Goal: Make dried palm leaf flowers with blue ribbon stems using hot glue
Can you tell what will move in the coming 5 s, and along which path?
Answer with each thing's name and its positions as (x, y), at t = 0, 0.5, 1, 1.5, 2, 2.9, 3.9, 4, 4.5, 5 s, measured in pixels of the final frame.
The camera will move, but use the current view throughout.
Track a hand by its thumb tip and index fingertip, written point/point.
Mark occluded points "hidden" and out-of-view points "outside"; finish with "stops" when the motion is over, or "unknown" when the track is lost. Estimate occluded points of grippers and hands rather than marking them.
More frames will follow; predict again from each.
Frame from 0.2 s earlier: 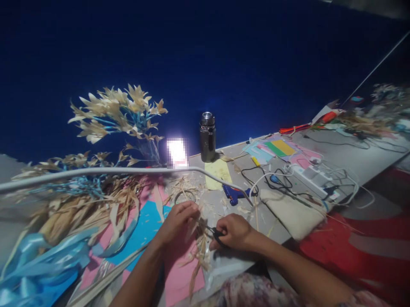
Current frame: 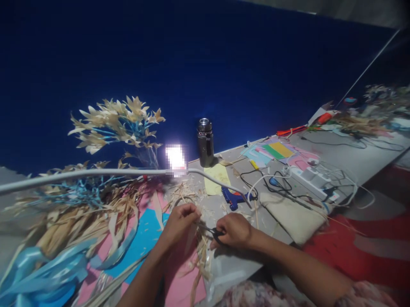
black-handled scissors: (212, 231) (220, 200) (221, 203) (228, 199) (238, 198) (230, 240) (226, 242) (226, 242) (227, 245) (226, 246)
small dried palm leaf piece: (201, 222) (202, 213) (214, 224) (218, 225) (216, 236) (209, 228) (205, 227) (205, 227) (204, 229) (205, 232)
left hand: (202, 214)/(199, 220) (200, 203)/(195, 209) (214, 216)/(210, 223) (217, 222)/(213, 228) (217, 231)/(211, 232) (210, 225)/(203, 229) (209, 226)/(206, 229) (209, 227)/(205, 230) (209, 228)/(205, 234) (214, 231)/(206, 237)
right hand: (212, 245)/(224, 240) (207, 221)/(211, 209) (209, 229)/(214, 216) (217, 224)/(219, 215) (224, 218)/(227, 215) (236, 259)/(235, 263) (226, 266)/(237, 263) (225, 269)/(237, 264) (227, 274)/(242, 269) (226, 274)/(238, 270)

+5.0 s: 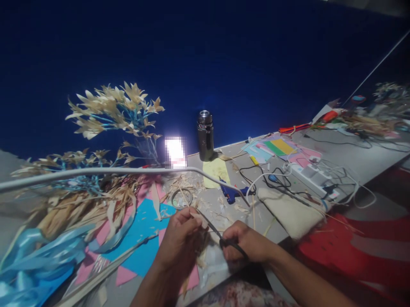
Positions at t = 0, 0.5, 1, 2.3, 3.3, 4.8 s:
black-handled scissors: (220, 236) (218, 236) (218, 237) (206, 226) (205, 226) (228, 235)
left hand: (208, 219)/(199, 225) (202, 214)/(196, 216) (202, 215)/(197, 220) (196, 207)/(189, 209) (201, 207)/(195, 211) (205, 225)/(195, 211)
right hand: (218, 262)/(231, 259) (217, 253)/(224, 262) (214, 258)/(228, 260) (197, 240)/(203, 247) (194, 242)/(206, 246) (243, 251)/(239, 259)

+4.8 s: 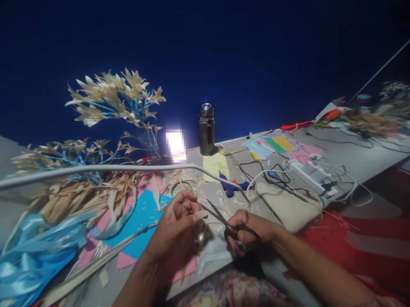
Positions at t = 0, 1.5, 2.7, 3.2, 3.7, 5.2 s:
black-handled scissors: (227, 225) (226, 230) (226, 210) (220, 200) (214, 208) (231, 218)
small dried palm leaf piece: (201, 214) (202, 218) (204, 211) (200, 201) (200, 218) (205, 228)
left hand: (205, 214)/(195, 201) (205, 218)/(200, 204) (207, 209)/(198, 198) (203, 203)/(193, 199) (202, 211)/(191, 197) (204, 229)/(198, 205)
right hand: (241, 240)/(236, 248) (231, 252)/(239, 250) (225, 230)/(230, 232) (206, 215)/(212, 211) (213, 224)/(215, 224) (237, 242)/(244, 231)

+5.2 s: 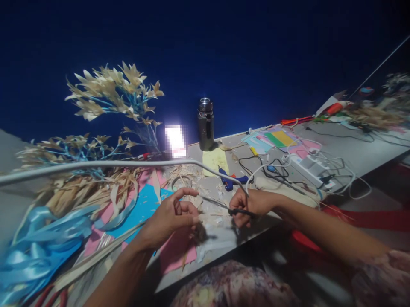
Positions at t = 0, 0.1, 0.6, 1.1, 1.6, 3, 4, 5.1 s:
black-handled scissors: (229, 209) (226, 202) (217, 187) (213, 187) (210, 187) (216, 220) (201, 211) (211, 211)
small dried palm leaf piece: (203, 218) (202, 213) (196, 194) (197, 201) (184, 201) (189, 220) (199, 211) (204, 193)
left hand: (202, 219)/(196, 197) (202, 212)/(193, 194) (194, 195)/(183, 193) (196, 200)/(191, 199) (182, 198)/(179, 204) (191, 221)/(185, 225) (202, 207)/(203, 210) (199, 188)/(196, 193)
right hand: (233, 230)/(241, 221) (227, 224)/(234, 218) (199, 201)/(202, 196) unknown

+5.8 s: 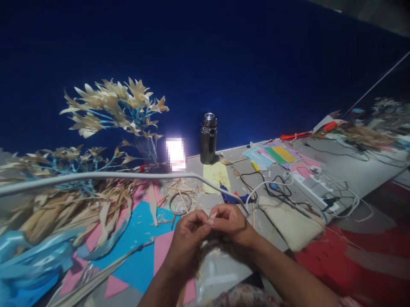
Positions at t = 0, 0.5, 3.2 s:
left hand: (213, 225)/(208, 226) (213, 226)/(208, 230) (211, 224)/(204, 247)
right hand: (207, 220)/(211, 223) (219, 213)/(214, 226) (223, 198)/(220, 207)

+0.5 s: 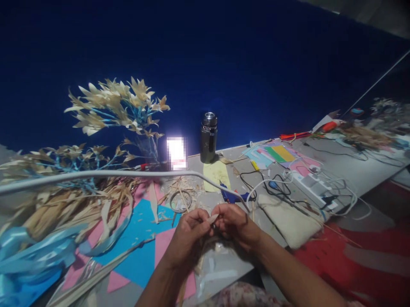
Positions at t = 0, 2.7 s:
small dried palm leaf piece: (213, 219) (213, 209)
left hand: (213, 221)/(208, 226) (211, 219)/(204, 241)
right hand: (219, 209)/(214, 222) (223, 194)/(220, 203)

